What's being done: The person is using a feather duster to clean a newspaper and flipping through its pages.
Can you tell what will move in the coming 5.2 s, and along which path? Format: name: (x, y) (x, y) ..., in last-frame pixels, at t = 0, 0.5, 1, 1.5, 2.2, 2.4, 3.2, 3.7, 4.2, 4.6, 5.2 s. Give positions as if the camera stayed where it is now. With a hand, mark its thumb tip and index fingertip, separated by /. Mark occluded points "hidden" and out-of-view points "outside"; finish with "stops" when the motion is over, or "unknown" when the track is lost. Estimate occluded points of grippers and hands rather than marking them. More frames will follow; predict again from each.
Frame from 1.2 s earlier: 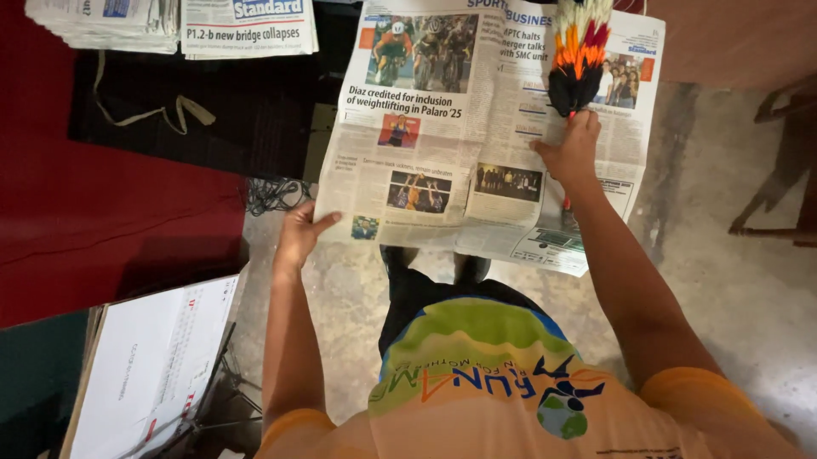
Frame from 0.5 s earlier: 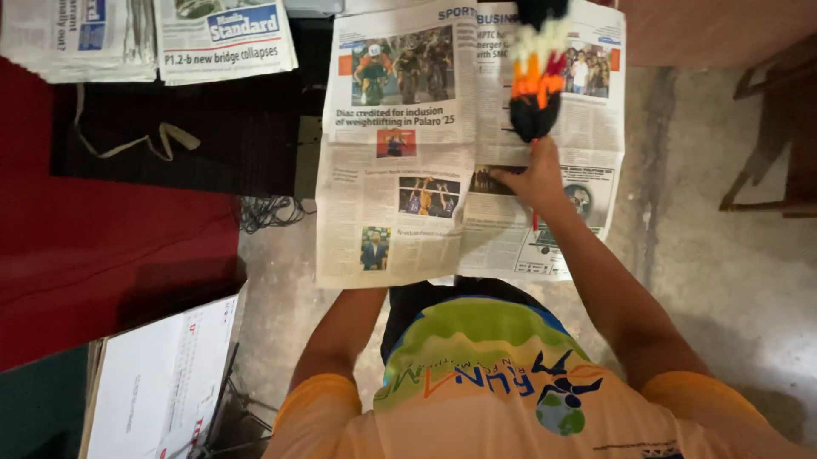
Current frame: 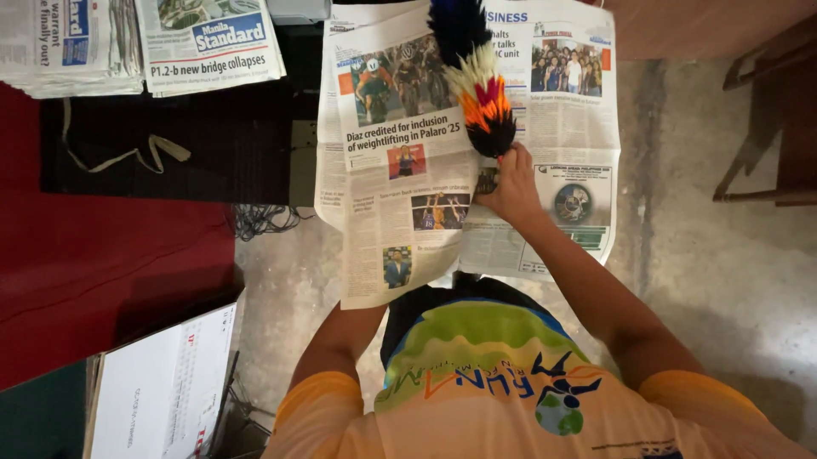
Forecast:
multicolored feather duster: (485, 112) (526, 124) (478, 167) (718, 152) (723, 179) (717, 170) (751, 142) (786, 94) (444, 89) (484, 151) (547, 153)
open newspaper with sports and business pages: (467, 148) (469, 148) (512, 153) (528, 146) (508, 139) (502, 143) (499, 148) (507, 133) (496, 124) (480, 127) (470, 142)
left hand: (363, 239)/(362, 222) (392, 229)/(389, 210) (504, 168)/(500, 147) (565, 180)/(567, 157) (511, 169)/(520, 139) (483, 204)/(491, 176) (496, 199)/(494, 180) (509, 194)/(514, 153) (503, 190)/(497, 153) (361, 181)/(389, 179) (373, 211)/(366, 200)
right hand: (473, 196)/(504, 149) (476, 215)/(507, 172) (443, 285)/(502, 208) (633, 235)/(652, 226) (640, 224)/(652, 223) (633, 215)/(647, 216) (648, 198)/(678, 200) (674, 188)/(703, 183) (450, 201)/(440, 172) (523, 230)/(518, 216) (567, 211)/(566, 207)

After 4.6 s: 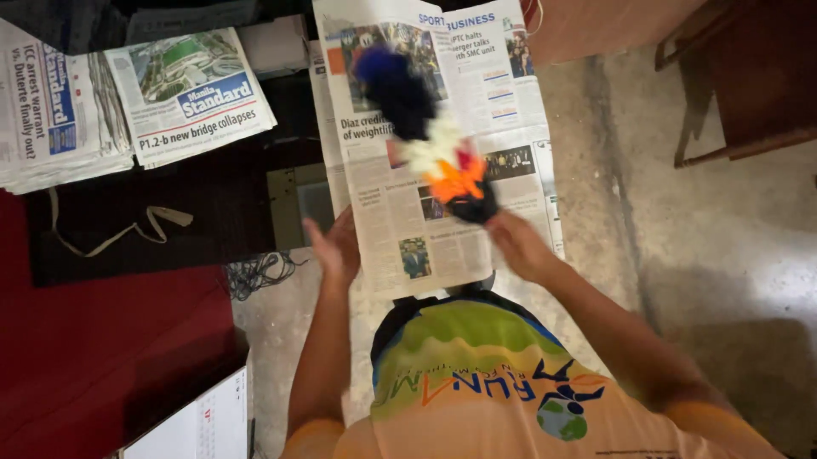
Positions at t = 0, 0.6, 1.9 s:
multicolored feather duster: (447, 168) (508, 159) (518, 154)
left hand: (337, 217)/(364, 210) (355, 243)/(346, 234) (480, 130)/(460, 93)
right hand: (498, 237)/(491, 224) (538, 210)/(537, 207) (539, 210)/(537, 210)

